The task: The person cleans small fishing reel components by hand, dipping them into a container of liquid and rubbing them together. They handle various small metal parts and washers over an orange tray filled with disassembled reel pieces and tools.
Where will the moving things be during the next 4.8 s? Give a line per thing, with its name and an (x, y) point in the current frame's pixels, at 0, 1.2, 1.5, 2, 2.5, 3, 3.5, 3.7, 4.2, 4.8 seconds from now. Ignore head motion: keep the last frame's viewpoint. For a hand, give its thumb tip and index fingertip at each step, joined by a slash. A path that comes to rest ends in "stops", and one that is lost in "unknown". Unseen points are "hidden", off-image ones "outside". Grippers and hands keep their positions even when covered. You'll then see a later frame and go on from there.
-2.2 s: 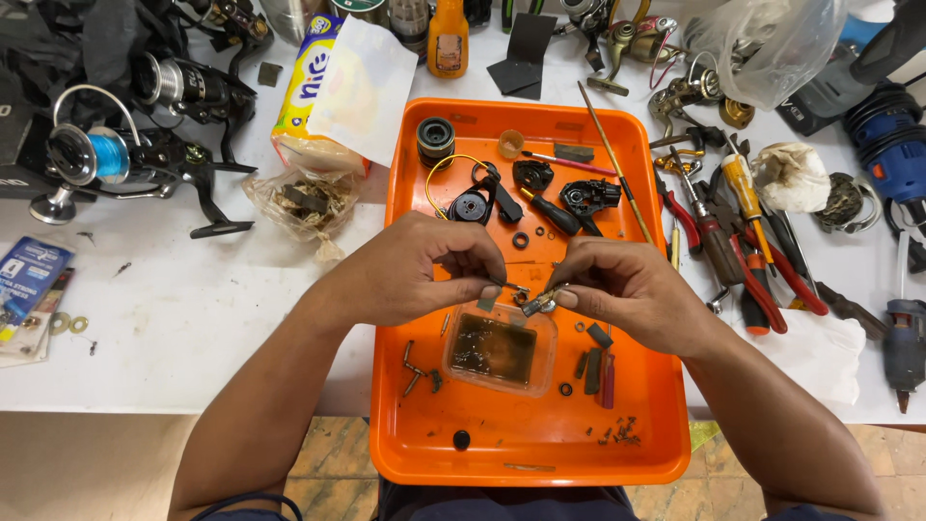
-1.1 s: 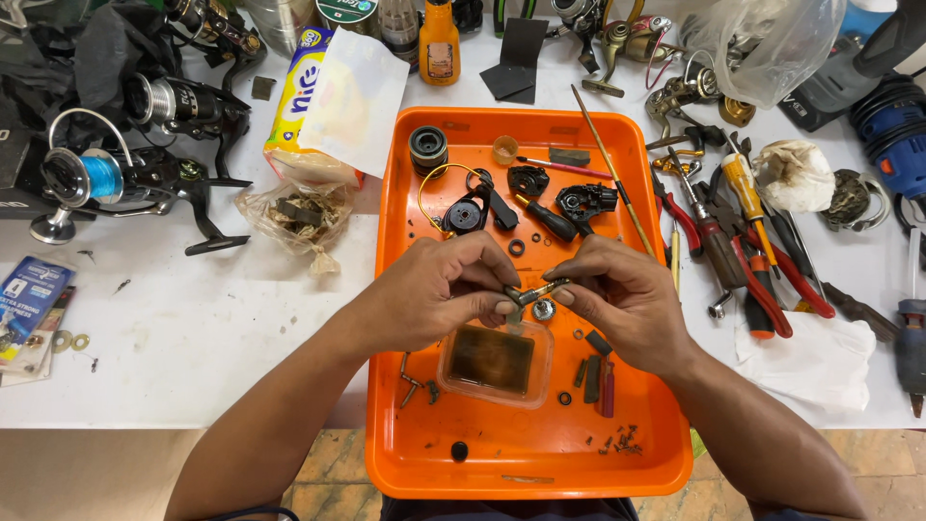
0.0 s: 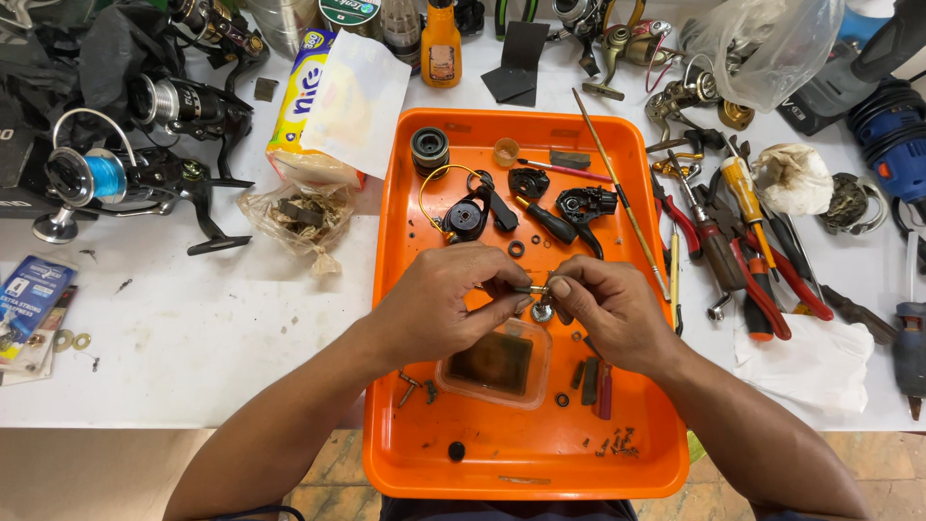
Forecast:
left hand: (525, 297)/(529, 287) (530, 299)/(528, 305) (527, 299)/(522, 306) (524, 301)/(516, 305) (526, 303)/(519, 308) (525, 297)/(513, 300) (514, 289)/(505, 292) (513, 287)/(506, 286) (524, 288)/(517, 287) (519, 282)/(513, 278)
right hand: (556, 277)/(544, 301) (558, 276)/(557, 317) (555, 281)/(558, 321) (545, 288)/(545, 303) (552, 283)/(554, 320) (547, 284)/(538, 304) (544, 263)/(543, 303) (538, 271)/(533, 292) (548, 261)/(553, 309) (538, 272)/(533, 279)

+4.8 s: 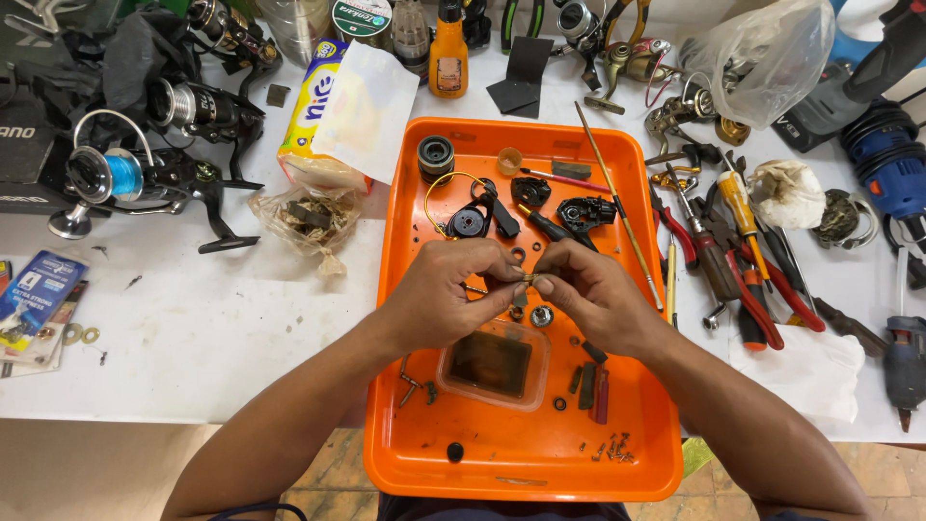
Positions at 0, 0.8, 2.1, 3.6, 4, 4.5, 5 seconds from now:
right hand: (539, 277)/(534, 284) (552, 260)/(547, 303) (536, 272)/(534, 286) (537, 276)/(536, 288) (539, 269)/(542, 302) (542, 273)/(542, 300) (535, 280)/(533, 283)

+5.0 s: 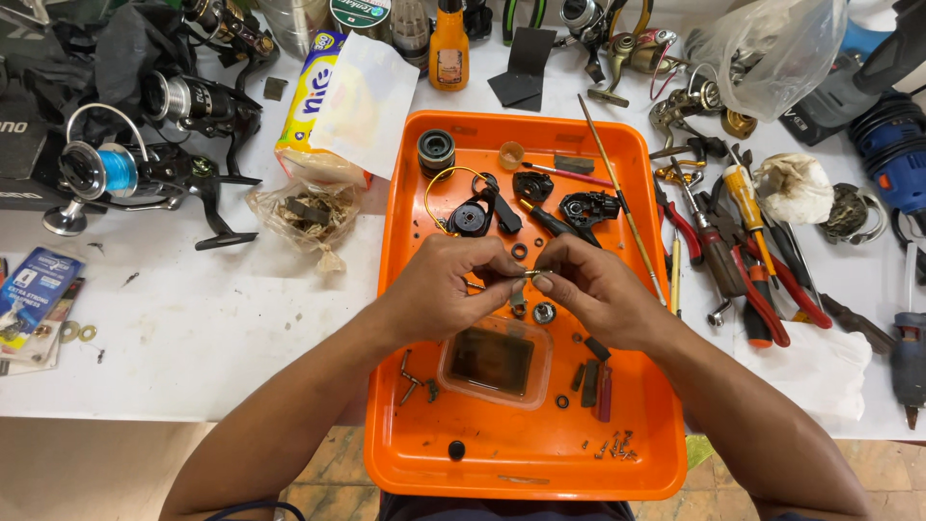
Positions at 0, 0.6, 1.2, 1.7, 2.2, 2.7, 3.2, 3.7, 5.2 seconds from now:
long thin wooden paintbrush: (616, 185) (616, 185) (598, 191) (534, 199) stops
right hand: (537, 276)/(535, 279) (550, 259)/(550, 301) (547, 269)/(547, 294) (549, 258)/(555, 302) (540, 276)/(536, 285) (551, 265)/(550, 305) (541, 281)/(537, 282) (542, 269)/(539, 282) (547, 270)/(545, 301)

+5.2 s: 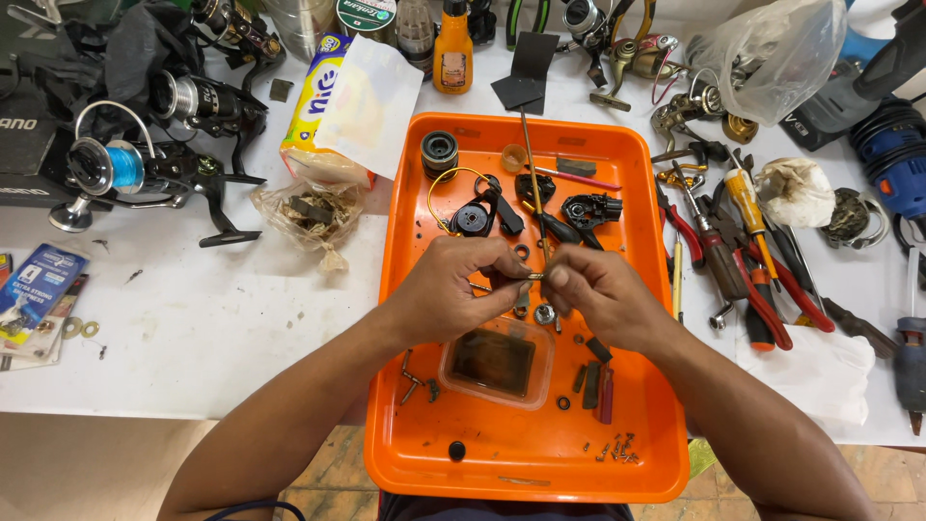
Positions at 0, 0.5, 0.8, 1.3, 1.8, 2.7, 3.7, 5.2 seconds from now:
right hand: (550, 269)/(546, 300) (555, 256)/(556, 304) (554, 260)/(550, 297) (547, 267)/(543, 288) (545, 274)/(540, 267) (562, 251)/(559, 299) (548, 270)/(543, 272) (541, 270)/(541, 282)

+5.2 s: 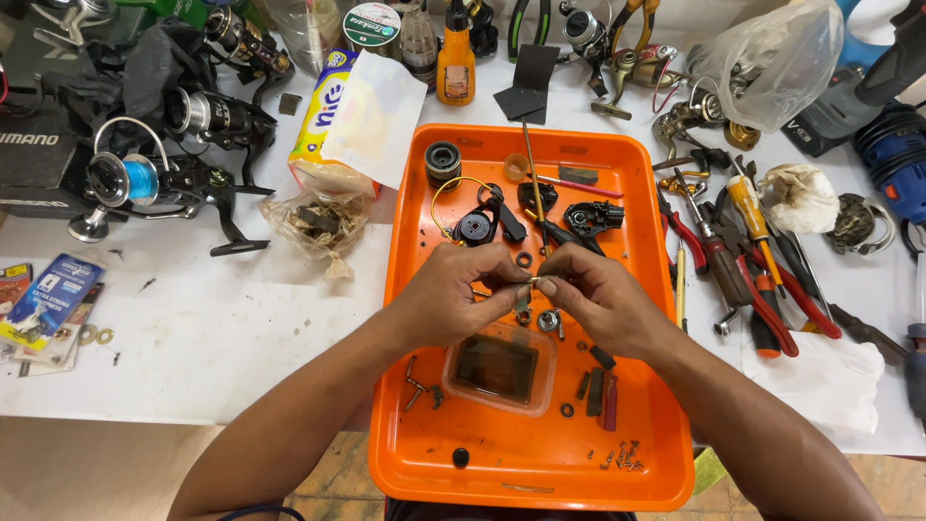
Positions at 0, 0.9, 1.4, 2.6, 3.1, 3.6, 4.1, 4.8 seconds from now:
right hand: (541, 278)/(541, 290) (551, 266)/(558, 312) (548, 273)/(541, 299) (551, 271)/(545, 289) (551, 266)/(553, 306) (545, 280)/(544, 294) stops

